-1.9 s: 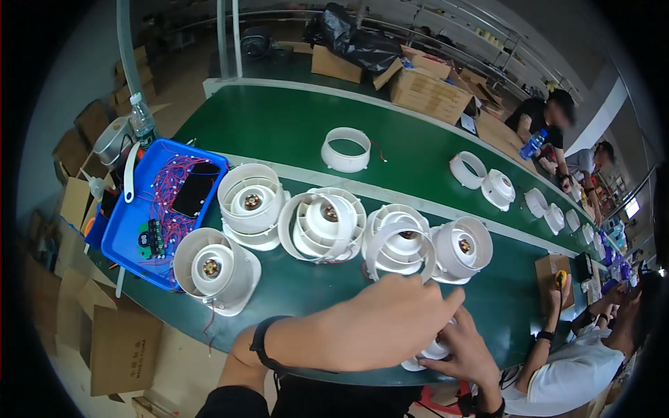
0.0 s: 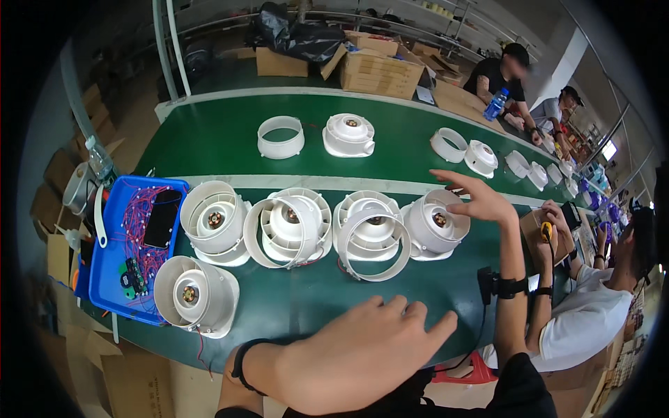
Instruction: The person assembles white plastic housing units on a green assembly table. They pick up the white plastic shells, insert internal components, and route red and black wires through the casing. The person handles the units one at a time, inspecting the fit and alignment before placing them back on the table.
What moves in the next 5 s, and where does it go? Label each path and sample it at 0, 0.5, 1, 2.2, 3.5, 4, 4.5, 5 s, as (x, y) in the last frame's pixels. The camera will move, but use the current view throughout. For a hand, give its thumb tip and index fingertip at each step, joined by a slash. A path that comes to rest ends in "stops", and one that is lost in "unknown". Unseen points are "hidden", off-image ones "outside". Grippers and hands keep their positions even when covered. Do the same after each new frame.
white plastic ring shell with wire: (439, 219) (437, 224) (441, 235) (450, 251) (497, 320) (461, 314) (448, 326) (447, 324)
white motor base: (433, 230) (433, 230) (433, 230) (416, 282) (437, 241) stops
left hand: (410, 357)/(444, 315) (405, 347)/(431, 300) (404, 346)/(430, 301) (406, 337)/(431, 290) (429, 370)/(453, 296) (424, 344)/(430, 299) (413, 328)/(409, 310) (412, 324)/(408, 308)
right hand: (447, 211)/(432, 173) (430, 209)/(421, 197) (438, 218)/(434, 212) (456, 227)/(447, 228) (483, 294)/(478, 256) (449, 297)/(438, 256) (441, 301)/(431, 273) (438, 301)/(431, 270)

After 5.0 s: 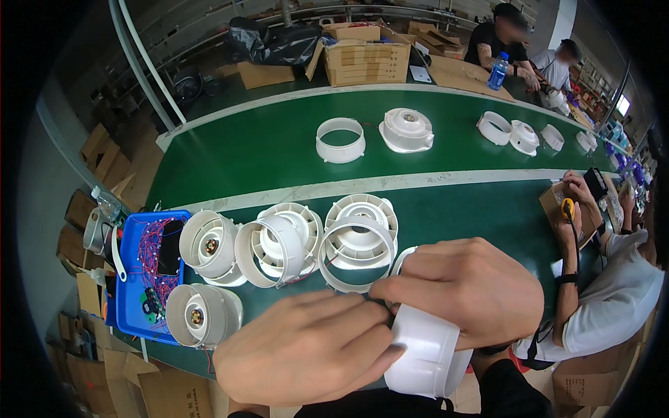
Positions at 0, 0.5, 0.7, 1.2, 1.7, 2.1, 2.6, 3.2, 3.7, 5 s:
white plastic ring shell with wire: (426, 352) (425, 352) (425, 352) (424, 352) (422, 352) (423, 352) (422, 352) (422, 350) (421, 349) (362, 311)
left hand: (381, 354)/(374, 338) (382, 351)/(372, 338) (382, 352)/(372, 337) (387, 369)/(370, 340) (386, 362)/(370, 339) unknown

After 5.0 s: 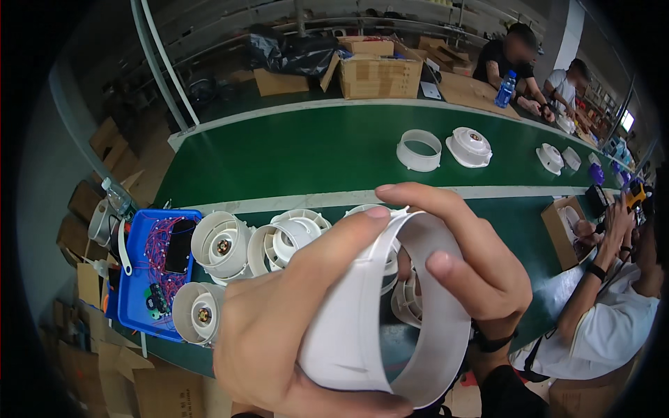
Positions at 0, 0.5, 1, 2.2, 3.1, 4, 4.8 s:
white plastic ring shell with wire: (387, 308) (371, 247) (352, 157) (302, 144) stops
white motor base: (411, 298) (411, 298) (411, 298) (448, 278) (362, 148) (416, 150) (416, 150)
left hand: outside/(352, 212) (353, 347)/(290, 157) (245, 306)/(239, 223) (274, 332)/(272, 297) (293, 341)/(306, 306) (345, 355)/(345, 315) (347, 340)/(352, 297)
right hand: (439, 254)/(394, 192) (445, 181)/(405, 157) (363, 136)/(375, 130) (438, 300)/(444, 253) (367, 151)/(363, 134) outside (375, 390)/(377, 381)

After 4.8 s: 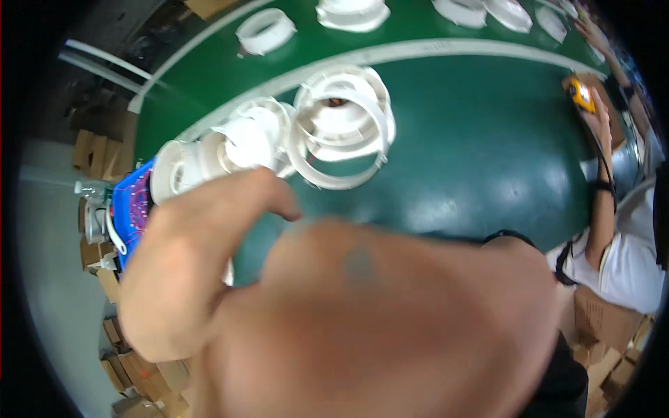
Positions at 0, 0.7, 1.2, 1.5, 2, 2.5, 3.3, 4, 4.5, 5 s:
white plastic ring shell with wire: (337, 139) (337, 139) (337, 139) (337, 139) (337, 139) (347, 131) (206, 122) (199, 111) (189, 105) (193, 85)
left hand: (292, 274)/(281, 206) (263, 265)/(239, 210) (271, 280)/(242, 219) (269, 285)/(237, 218) (246, 264)/(225, 202) (255, 232)/(228, 193) (179, 125)/(158, 68) (147, 93)/(130, 65) (154, 122)/(148, 34) (123, 98)/(151, 52)
right hand: (340, 352)/(334, 346) (346, 343)/(331, 339) (355, 326)/(345, 323) (349, 330)/(342, 325) (342, 342)/(336, 338) (352, 102)/(341, 84) (306, 42)/outside (255, 32)/(298, 55) (281, 33)/(338, 69) outside/(319, 41)

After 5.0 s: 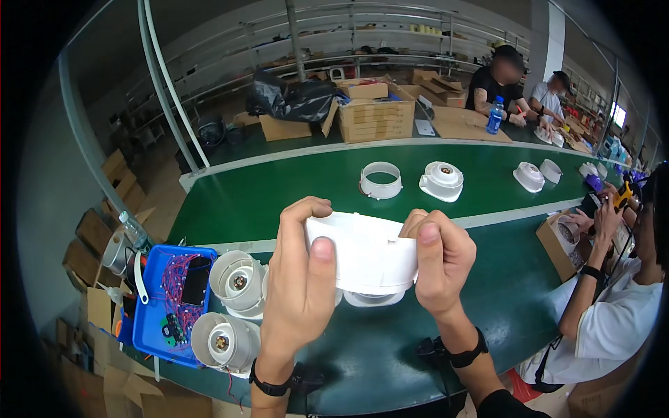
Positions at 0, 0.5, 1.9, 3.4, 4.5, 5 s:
white plastic ring shell with wire: (364, 254) (349, 265) (353, 244) (269, 209) stops
white plastic ring shell with wire: (301, 283) (301, 283) (301, 283) (301, 283) (301, 287) (340, 224)
left hand: (326, 239)/(320, 207) (355, 250)/(324, 223) (303, 224)/(313, 186) (262, 235)/(261, 218) (245, 230)/(252, 224) (276, 232)/(270, 216)
right hand: (412, 226)/(408, 248) (387, 247)/(401, 262) (392, 257)/(389, 181) (352, 215)/(359, 190) (305, 265)/(292, 249) (363, 185)/(350, 175)

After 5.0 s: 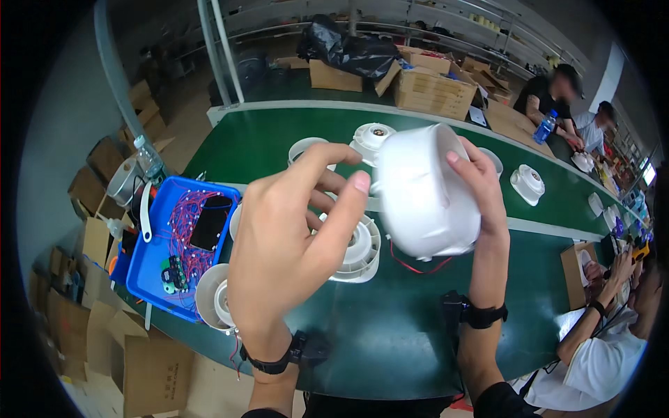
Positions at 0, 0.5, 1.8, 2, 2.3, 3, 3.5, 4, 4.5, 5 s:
white plastic ring shell with wire: (426, 192) (570, 199) (471, 240) (449, 251) (469, 276) (517, 339) (472, 279) (509, 209) (575, 247) (497, 205)
left hand: (360, 183)/(350, 162) (404, 241)/(422, 190) (450, 241)/(401, 133) (402, 209)/(384, 144) (248, 249)/(220, 179) (181, 236)/(194, 207) (406, 257)/(394, 162) (439, 235)/(368, 117) (343, 213)/(366, 147) (245, 160)/(282, 134)
right hand: (447, 155)/(429, 140) (460, 212)/(457, 178) (535, 189)/(499, 217) (482, 248)/(488, 194) (493, 235)/(500, 187) (533, 295)/(520, 244) (505, 252)/(515, 196) (430, 322)/(467, 140) (521, 236)/(509, 200) (449, 279)/(491, 116)

